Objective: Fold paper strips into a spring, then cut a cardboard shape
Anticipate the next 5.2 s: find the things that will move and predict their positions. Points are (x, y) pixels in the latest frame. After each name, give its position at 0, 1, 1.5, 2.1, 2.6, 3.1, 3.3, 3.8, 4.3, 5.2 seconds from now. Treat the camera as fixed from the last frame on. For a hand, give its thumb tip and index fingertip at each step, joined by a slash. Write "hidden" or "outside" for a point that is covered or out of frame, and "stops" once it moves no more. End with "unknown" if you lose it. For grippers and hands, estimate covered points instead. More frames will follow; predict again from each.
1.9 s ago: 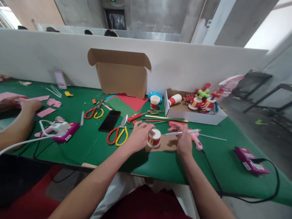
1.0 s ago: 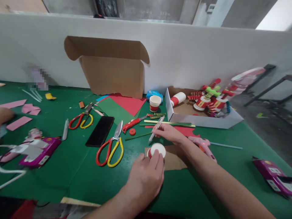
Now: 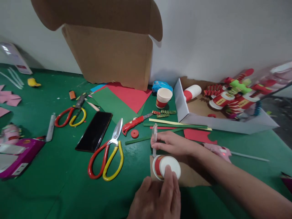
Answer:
red and white paper cup: (166, 168) (168, 171) (171, 174) (172, 179) (170, 176) (171, 178) (171, 178) (170, 175) (169, 176) (169, 178)
white pen: (155, 140) (162, 137) (172, 138) (176, 142) (181, 144) (184, 148) (183, 151) (186, 155) (189, 165) (191, 177)
left hand: (167, 192)/(173, 177) (171, 191)/(174, 176) (173, 192)/(177, 177) (174, 193)/(174, 177) (173, 192)/(172, 175) (174, 193)/(172, 175) (174, 194)/(173, 176) (171, 192)/(171, 173) (158, 190)/(169, 171) (158, 191)/(170, 173)
right hand: (152, 145)/(153, 149) (159, 143)/(161, 148) (168, 142)/(170, 148) (172, 144)/(172, 149) (174, 146)/(175, 153) (178, 149)/(178, 155) (179, 151)/(176, 153) (180, 157)/(176, 157) (183, 165)/(178, 170) (184, 179)/(176, 175)

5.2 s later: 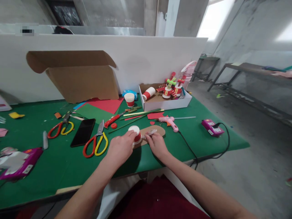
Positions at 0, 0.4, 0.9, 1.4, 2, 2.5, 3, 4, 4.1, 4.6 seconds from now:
white pen: (150, 133) (150, 136) (149, 139) (147, 140) (154, 130) (145, 158) (133, 161) (133, 160) (134, 160) (136, 161)
left hand: (128, 141)/(136, 134) (128, 140)/(136, 134) (129, 141)/(136, 134) (129, 141)/(135, 136) (129, 141)/(136, 135) (124, 138)/(134, 136) stops
right hand: (146, 135)/(143, 137) (145, 137)/(143, 138) (145, 138)/(142, 140) (142, 141)/(139, 142) (150, 130)/(148, 132) (137, 155)/(134, 150) (130, 154)/(128, 149) (131, 151)/(129, 149) (132, 152)/(130, 149) (134, 153)/(133, 152)

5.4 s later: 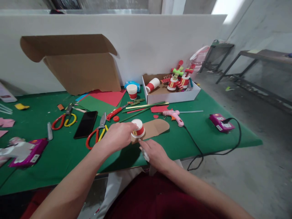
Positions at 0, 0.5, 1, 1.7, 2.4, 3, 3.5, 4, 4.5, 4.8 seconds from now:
red and white paper cup: (138, 128) (138, 129) (137, 129) (136, 126) (128, 105) (137, 111) (139, 110) (139, 110) (143, 110) (145, 109)
white pen: (144, 153) (147, 151) (166, 123) (153, 102) (157, 101) (158, 98) (149, 101) (138, 107) (166, 102) (165, 103)
left hand: (127, 134)/(136, 132) (129, 134)/(136, 132) (131, 132)/(138, 129) (140, 138)/(147, 116) (129, 109)/(126, 104) (140, 119)/(137, 109) (139, 114)/(131, 100) (135, 109)/(135, 106) (163, 98)/(163, 101) (165, 99)/(165, 101)
right hand: (141, 147)/(138, 142) (143, 146)/(141, 140) (159, 122)/(155, 119) (151, 100)/(151, 101) (157, 95)/(155, 100) (160, 93)/(157, 97) (150, 98)/(149, 100) (139, 106)/(139, 109) unknown

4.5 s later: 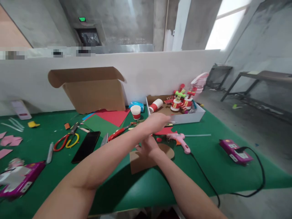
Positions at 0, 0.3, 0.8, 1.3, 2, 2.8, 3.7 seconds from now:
red and white paper cup: (144, 136) (146, 135) (148, 133) (136, 108) (134, 112) stops
brown cardboard piece with rounded end: (149, 159) (150, 159) (150, 159) (149, 160) (149, 162) (147, 164) (144, 169)
left hand: (165, 122)/(165, 124) (167, 122)/(167, 123) (148, 136)/(154, 126) (138, 108)/(136, 101) (154, 162)/(149, 147) (156, 165)/(153, 144) (153, 161)/(154, 142)

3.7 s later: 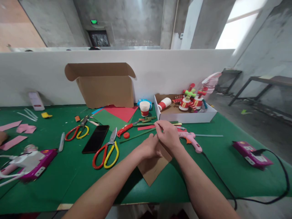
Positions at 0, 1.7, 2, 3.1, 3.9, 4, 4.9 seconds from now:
brown cardboard piece with rounded end: (155, 164) (156, 116) (159, 115) (163, 112) stops
large scissors with red and yellow handles: (108, 150) (99, 141) (130, 121) (143, 138) stops
left hand: (162, 157)/(163, 139) (99, 143)/(92, 139) (138, 124)/(135, 125) (143, 141)/(140, 140) stops
right hand: (157, 124)/(154, 126) (161, 118)/(158, 119) (164, 116)/(161, 118) (171, 114)/(168, 114) stops

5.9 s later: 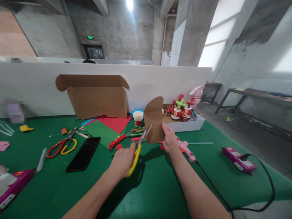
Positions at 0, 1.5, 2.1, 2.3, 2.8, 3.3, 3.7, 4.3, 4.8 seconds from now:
right hand: (162, 123)/(159, 123) (162, 123)/(159, 124) (162, 123)/(159, 124) (162, 123)/(159, 123) (162, 124)/(159, 123) (163, 123)/(160, 125) (163, 124)/(160, 125) (172, 119)/(159, 123) (153, 128)/(155, 124)

